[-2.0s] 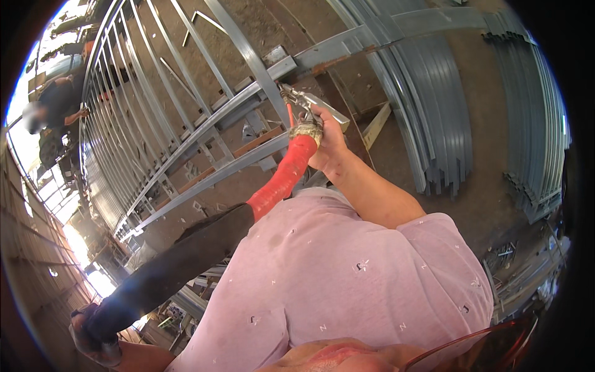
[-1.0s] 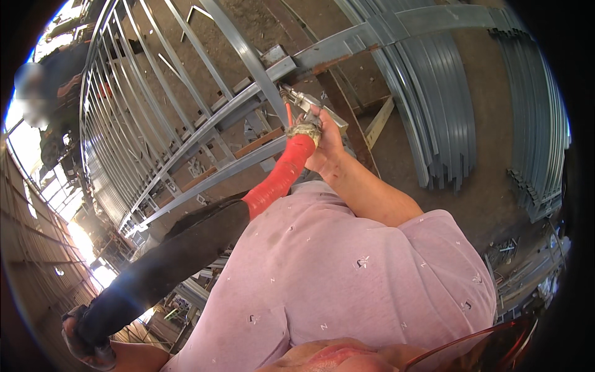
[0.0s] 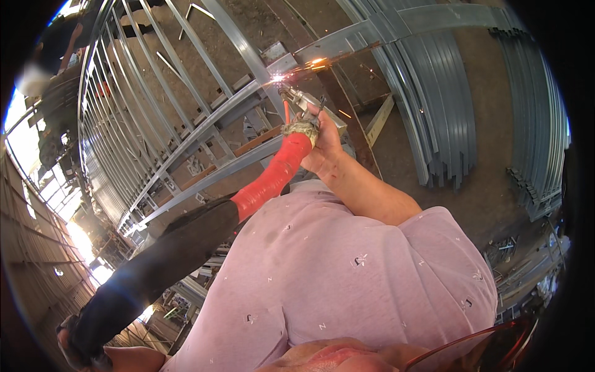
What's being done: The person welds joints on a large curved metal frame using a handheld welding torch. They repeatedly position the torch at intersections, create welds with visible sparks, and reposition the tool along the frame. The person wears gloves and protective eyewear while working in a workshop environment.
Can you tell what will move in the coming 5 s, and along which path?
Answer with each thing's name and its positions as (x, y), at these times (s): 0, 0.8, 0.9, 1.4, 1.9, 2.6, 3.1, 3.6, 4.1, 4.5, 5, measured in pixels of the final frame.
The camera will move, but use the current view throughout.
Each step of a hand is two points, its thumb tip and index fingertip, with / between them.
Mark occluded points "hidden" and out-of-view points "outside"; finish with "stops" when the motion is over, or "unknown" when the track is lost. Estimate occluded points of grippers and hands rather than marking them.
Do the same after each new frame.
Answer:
silver handheld welding torch with attached cable: (312, 108) (309, 110) (309, 110) (308, 110) (297, 110) (516, 144) (395, 186) (371, 182) (348, 177) (345, 175) (338, 179)
left hand: (88, 366)/(69, 336) (99, 362)/(66, 336) (98, 365)/(67, 338) (104, 371)/(71, 341) (112, 350)/(86, 335) (279, 219)/(285, 204) (308, 178)/(307, 160) (310, 148)/(306, 129) (259, 163)/(243, 154) (258, 166)/(244, 159) (257, 167)/(244, 161)
right hand: (310, 102)/(300, 115) (305, 107)/(298, 115) (305, 106)/(298, 115) (304, 106)/(296, 117) (299, 107)/(290, 120) (538, 184)/(510, 131) (384, 207)/(386, 193) (367, 197)/(368, 187) (353, 191)/(349, 177) (350, 188)/(346, 174) (335, 196)/(343, 179)

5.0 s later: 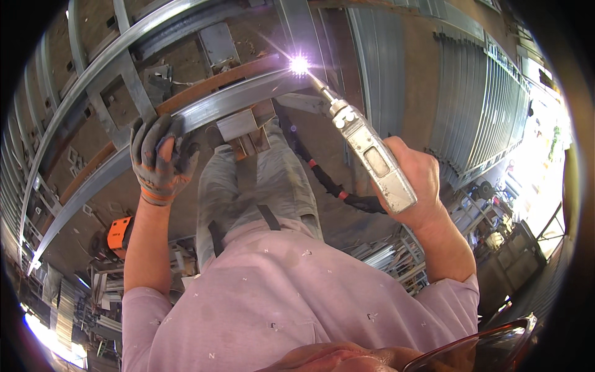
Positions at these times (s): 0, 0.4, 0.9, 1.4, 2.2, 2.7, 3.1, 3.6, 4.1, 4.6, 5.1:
silver handheld welding torch with attached cable: (369, 153) (364, 161) (363, 161) (366, 164) (367, 166) (369, 167) (371, 168) (373, 169) (371, 169) (409, 175) (460, 197)
left hand: (190, 142)/(174, 129) (192, 145)/(177, 128) (190, 148)/(174, 134) (191, 148)/(176, 131) (186, 147)/(172, 129) (186, 146)/(172, 129) (186, 146)/(170, 127) (187, 145)/(171, 128) (184, 145)/(170, 127) (184, 145)/(170, 126) (179, 183)/(166, 164)
right hand: (363, 180)/(379, 153) (366, 174)/(379, 158) (363, 174)/(382, 160) (359, 173)/(383, 162) (363, 174)/(385, 165) (365, 174)/(386, 164) (366, 175)/(387, 165) (370, 176)/(387, 167) (370, 176)/(388, 169) (397, 194)/(406, 172) (436, 212)/(442, 195)

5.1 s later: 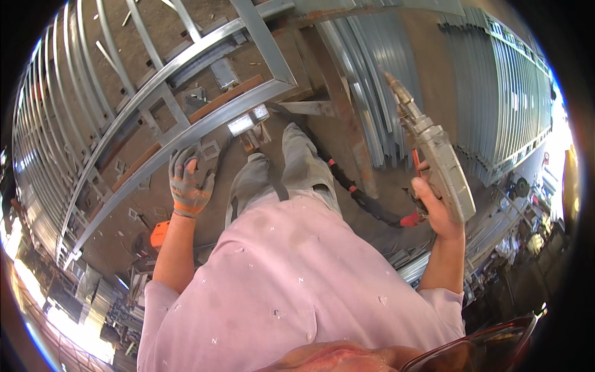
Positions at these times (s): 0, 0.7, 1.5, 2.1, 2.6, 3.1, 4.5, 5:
silver handheld welding torch with attached cable: (441, 165) hidden (214, 70) (217, 72) (215, 73) (219, 71) (183, 77) (177, 94)
left hand: (209, 173)/(198, 156) (196, 189)/(179, 179) (163, 127)/(135, 128) (150, 149)/(132, 146) (149, 146)/(129, 147) stops

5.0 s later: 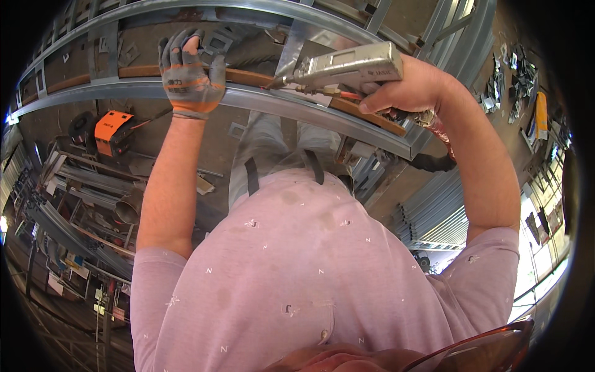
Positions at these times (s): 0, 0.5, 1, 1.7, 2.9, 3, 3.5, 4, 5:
silver handheld welding torch with attached cable: (349, 67) (353, 76) (353, 77) (355, 78) (416, 88) (411, 113) (370, 108) (370, 101) (375, 102)
left hand: (218, 54)/(201, 33) (219, 53)/(201, 32) (219, 52)/(203, 32) (214, 52)/(201, 33) (209, 45)/(197, 30) (208, 45)/(197, 30) (216, 36)/(205, 22) (222, 30)/(208, 17) (227, 28)/(212, 14)
right hand: (364, 110)/(351, 84) (372, 115)/(354, 85) (375, 119)/(359, 88) (379, 117)/(360, 91) (414, 128)/(416, 95) (411, 142)/(420, 116) (377, 134)/(388, 114) (378, 127)/(388, 109) (384, 124)/(392, 109)

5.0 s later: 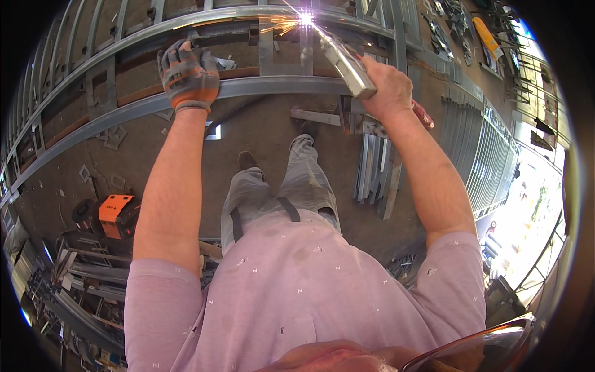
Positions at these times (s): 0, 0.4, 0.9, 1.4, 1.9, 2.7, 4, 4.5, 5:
silver handheld welding torch with attached cable: (347, 66) (350, 66) (354, 69) (311, 62) (312, 61) (313, 59) (318, 63) (321, 65) (352, 86)
left hand: (205, 51)/(191, 42) (205, 51)/(192, 42) (207, 51)/(194, 42) (208, 53)/(195, 41) (211, 53)/(198, 42) (212, 54)/(200, 40) (208, 56)/(196, 46) (218, 56)/(205, 45) (159, 95)/(145, 77)
right hand: (363, 80)/(362, 64) (365, 82)/(365, 68) (364, 86)/(363, 67) (330, 79)/(328, 60) (330, 76)/(328, 58) (333, 74)/(330, 55) (335, 76)/(331, 58) (336, 77)/(336, 64) (360, 110)/(359, 87)

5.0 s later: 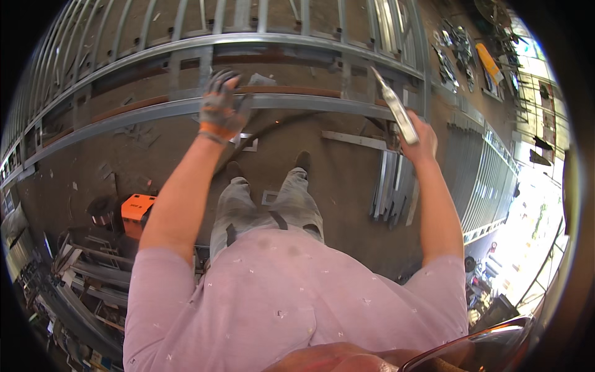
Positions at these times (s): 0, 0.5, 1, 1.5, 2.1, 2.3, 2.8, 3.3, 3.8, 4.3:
silver handheld welding torch with attached cable: (398, 113) (298, 109) (256, 72) (255, 74) (253, 75) (254, 75) (261, 75) (263, 75) (240, 76) (217, 75)
left hand: (247, 95)/(240, 75) (192, 104)/(187, 73) (196, 105)/(189, 75) (193, 106)/(188, 76) (198, 105)/(185, 74) (198, 104)/(184, 76) (199, 105)/(185, 76) stops
right hand: (402, 132)/(403, 115) (310, 129)/(305, 107) (273, 88)/(268, 70) (273, 91)/(267, 69) (270, 88)/(269, 74) (272, 89)/(269, 73) (275, 89)/(274, 73) (280, 90)/(277, 72) (256, 90)/(252, 71) (233, 87)/(233, 73)

